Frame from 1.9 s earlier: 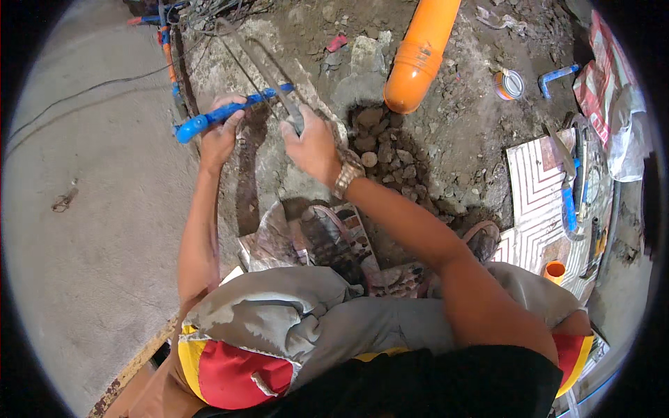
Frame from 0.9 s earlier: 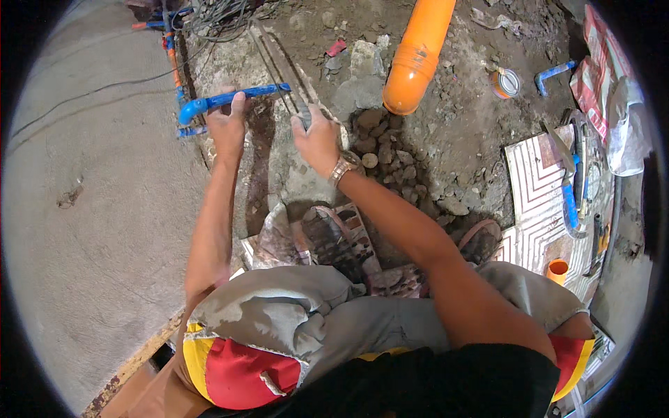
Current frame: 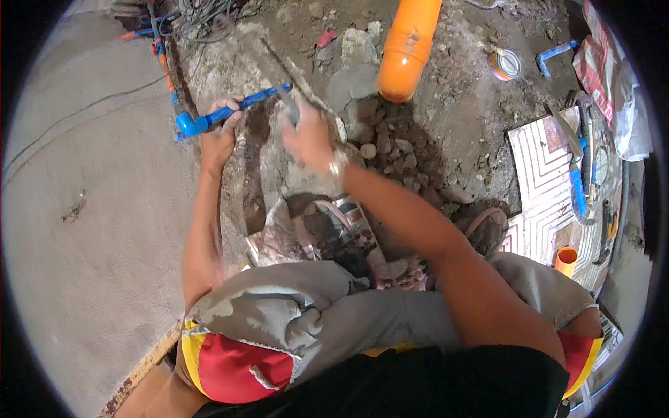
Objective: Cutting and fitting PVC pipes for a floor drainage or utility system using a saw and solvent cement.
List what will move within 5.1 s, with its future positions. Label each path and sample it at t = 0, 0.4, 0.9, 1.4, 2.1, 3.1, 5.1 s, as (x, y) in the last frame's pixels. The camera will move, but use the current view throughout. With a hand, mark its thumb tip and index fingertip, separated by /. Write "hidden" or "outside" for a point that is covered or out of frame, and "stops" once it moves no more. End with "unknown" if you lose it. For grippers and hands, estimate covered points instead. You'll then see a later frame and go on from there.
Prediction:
blue PVC pipe with elbow: (232, 108) (234, 93) (236, 98) (227, 105) (252, 111) (255, 104) (271, 125)
metal hacksaw: (261, 71) (292, 52) (291, 71) (257, 70) (292, 60) (532, 158) (528, 154)
cement-stained blue PVC pipe with elbow: (555, 52) (555, 52) (555, 52) (555, 52) (555, 52) (555, 52) (568, 51)
left hand: (240, 114)/(236, 110) (245, 93)/(241, 88) (250, 101)/(244, 96) (234, 107)/(227, 105) (259, 116)/(251, 122) (242, 126)/(241, 123) (281, 122)/(268, 113)
right hand: (283, 115)/(291, 108) (298, 91)/(308, 79) (308, 108)/(318, 101) (278, 121)/(288, 115) (307, 99)/(316, 90) (566, 202)/(561, 181) (561, 55)/(560, 53)

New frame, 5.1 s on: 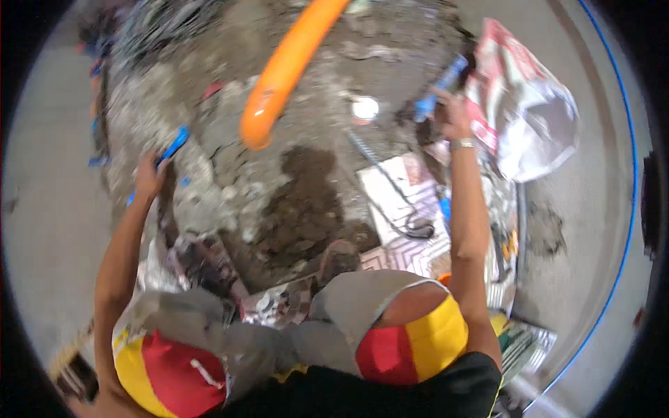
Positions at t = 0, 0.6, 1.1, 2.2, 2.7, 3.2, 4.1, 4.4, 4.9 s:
metal hacksaw: (385, 190) (385, 190) (385, 190) (385, 190) (385, 190) (389, 180) (270, 180) (192, 250) (238, 258)
cement-stained blue PVC pipe with elbow: (441, 88) (271, 103) (229, 160) (169, 215) (185, 242) (175, 267) (216, 233) (223, 230) (216, 240)
left hand: (167, 160)/(159, 151) (248, 283)/(251, 273) (228, 151)/(245, 139) (171, 217)/(178, 205) (191, 242)/(198, 230) (185, 266)/(187, 251) (225, 240)/(222, 217) (227, 239)/(225, 229) (218, 238)/(218, 235)
right hand: (435, 94)/(434, 92) (284, 127)/(285, 128) (274, 205)/(257, 188) (578, 330)/(584, 330) (410, 237)/(422, 217) (435, 235)/(432, 213) (320, 204)/(311, 185) (274, 271)/(280, 261) (292, 272)/(299, 264)

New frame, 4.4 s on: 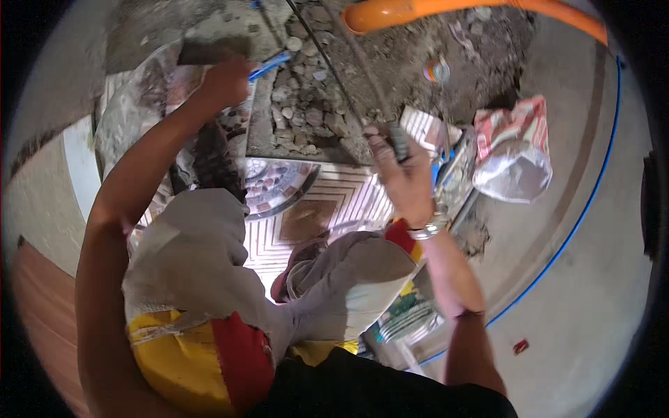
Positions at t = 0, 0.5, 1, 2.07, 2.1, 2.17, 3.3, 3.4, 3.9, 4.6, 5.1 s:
metal hacksaw: (345, 73) (299, 110) (302, 98) (292, 106) (293, 106) (291, 102) (264, 45) (278, 100) (293, 126) (266, 59) (276, 85)
cement-stained blue PVC pipe with elbow: (254, 73) (240, 79) (245, 87) (233, 93) (234, 94) (232, 93) (227, 94) stops
left hand: (244, 85)/(245, 74) (238, 80)/(238, 76) (134, 231)/(130, 231) (251, 86)/(254, 75) (249, 86)/(253, 75) (247, 85)/(252, 75) (251, 83)/(250, 76) (248, 87)/(246, 80) (250, 85)/(244, 76) (250, 87)/(248, 79) (250, 87)/(243, 83)
right hand: (375, 142)/(371, 135) (324, 150)/(327, 145) (317, 138)/(319, 132) (321, 157)/(327, 149) (319, 158)/(326, 151) (317, 157)/(324, 151) (287, 102)/(295, 96) (306, 150)/(308, 146) (313, 161)/(314, 156) (290, 112)/(298, 107) (300, 140)/(307, 133)

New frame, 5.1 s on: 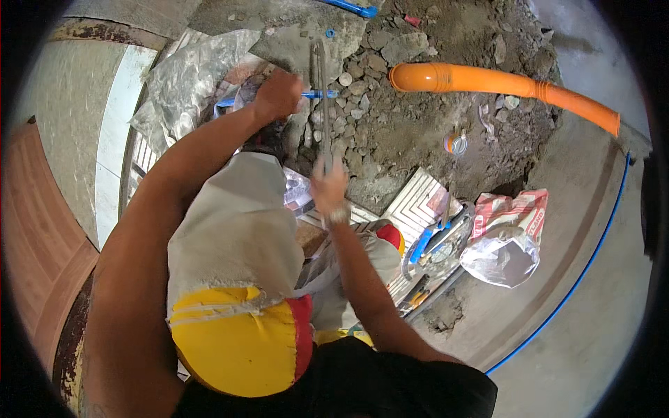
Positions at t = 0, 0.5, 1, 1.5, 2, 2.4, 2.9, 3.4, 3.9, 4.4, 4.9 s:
metal hacksaw: (323, 104) (324, 86) (322, 113) (323, 135) (327, 138) (328, 137) (326, 135) (339, 135) (340, 134) (370, 114) (476, 174)
left hand: (297, 100)/(293, 94) (292, 99)/(296, 89) (293, 102)/(292, 93) (295, 101)/(295, 91) (296, 104)/(293, 91) (297, 101)/(293, 90) (292, 100)/(288, 90) (302, 98)/(299, 87) (301, 98)/(301, 86) (304, 96)/(309, 84) (311, 96)/(313, 89)
right hand: (320, 162)/(328, 159) (322, 136)/(329, 135) (318, 171)/(326, 163) (323, 182)/(327, 179) (323, 188)/(328, 178) (320, 188)/(325, 184) (319, 182)/(323, 179) (324, 189)/(326, 184) (319, 180)/(325, 175) (341, 167)/(345, 168) (408, 180)/(408, 182)

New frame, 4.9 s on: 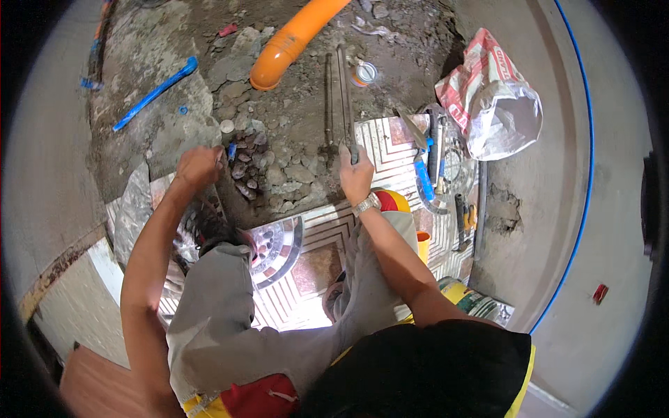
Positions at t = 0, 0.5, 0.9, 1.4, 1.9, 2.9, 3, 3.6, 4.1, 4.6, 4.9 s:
metal hacksaw: (343, 102) (356, 127) stops
cement-stained blue PVC pipe with elbow: (199, 180) (185, 189) (190, 197) (189, 179) (198, 157) (129, 191) (102, 178) (193, 135) (150, 178) (127, 185) (134, 194)
dirty gray-white rag: (133, 209) (133, 209) (133, 209) (133, 209) (133, 209) (133, 209) (133, 209) (146, 233) (143, 220) (132, 197) (133, 191)
left hand: (217, 166)/(215, 159) (142, 189)/(149, 191) (170, 231)/(180, 235) (167, 197)/(178, 215) (185, 180)/(175, 177) (127, 191)/(119, 180) (122, 180)/(116, 172) (139, 255)/(128, 268) (139, 220)/(143, 207) (128, 204)/(132, 187) (137, 189)/(144, 177)
right hand: (344, 148)/(349, 148) (378, 172)/(383, 160) (392, 165)/(395, 156) (434, 178)/(442, 170) (447, 166)/(458, 164) (416, 156)/(427, 149) (406, 150)/(412, 142) (232, 168)/(227, 172) (177, 192)/(178, 194) (149, 192)/(155, 184) (152, 204)/(152, 189)

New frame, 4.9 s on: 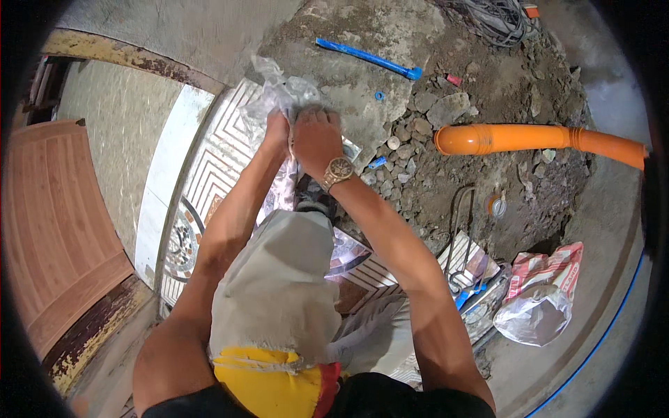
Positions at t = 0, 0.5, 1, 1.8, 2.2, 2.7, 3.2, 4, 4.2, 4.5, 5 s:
cement-stained blue PVC pipe with elbow: (289, 104) (287, 123) (303, 110) (275, 100) (270, 107) (412, 175) (332, 134) (280, 88) (336, 93) (324, 86) (327, 80)
dirty gray-white rag: (279, 96) (277, 77) (298, 72) (275, 87) (279, 95) (246, 132) (241, 135) (230, 144) stops
blue-handled trowel: (470, 287) (470, 287) (470, 287) (470, 287) (470, 287) (470, 287) (470, 287) (476, 295) (444, 283) (386, 243) (390, 246)
left hand: (288, 101)/(302, 100) (262, 65)/(286, 61) (306, 77)/(304, 69) (256, 61)/(269, 68) (260, 70)/(271, 75) (217, 135)/(206, 119) (356, 112)/(363, 104) (281, 64)/(293, 57) (329, 60)/(333, 68) (310, 58)/(316, 61) (303, 46)/(317, 48)
right hand: (296, 129)/(308, 119) (297, 143)/(290, 153) (306, 132)/(316, 130) (292, 137)/(303, 130) (282, 142)/(287, 143) (404, 206)/(406, 202) (422, 229)/(420, 231) (460, 305)/(473, 303) (421, 288)/(426, 281) (361, 274)/(359, 264) (365, 267)/(356, 262)

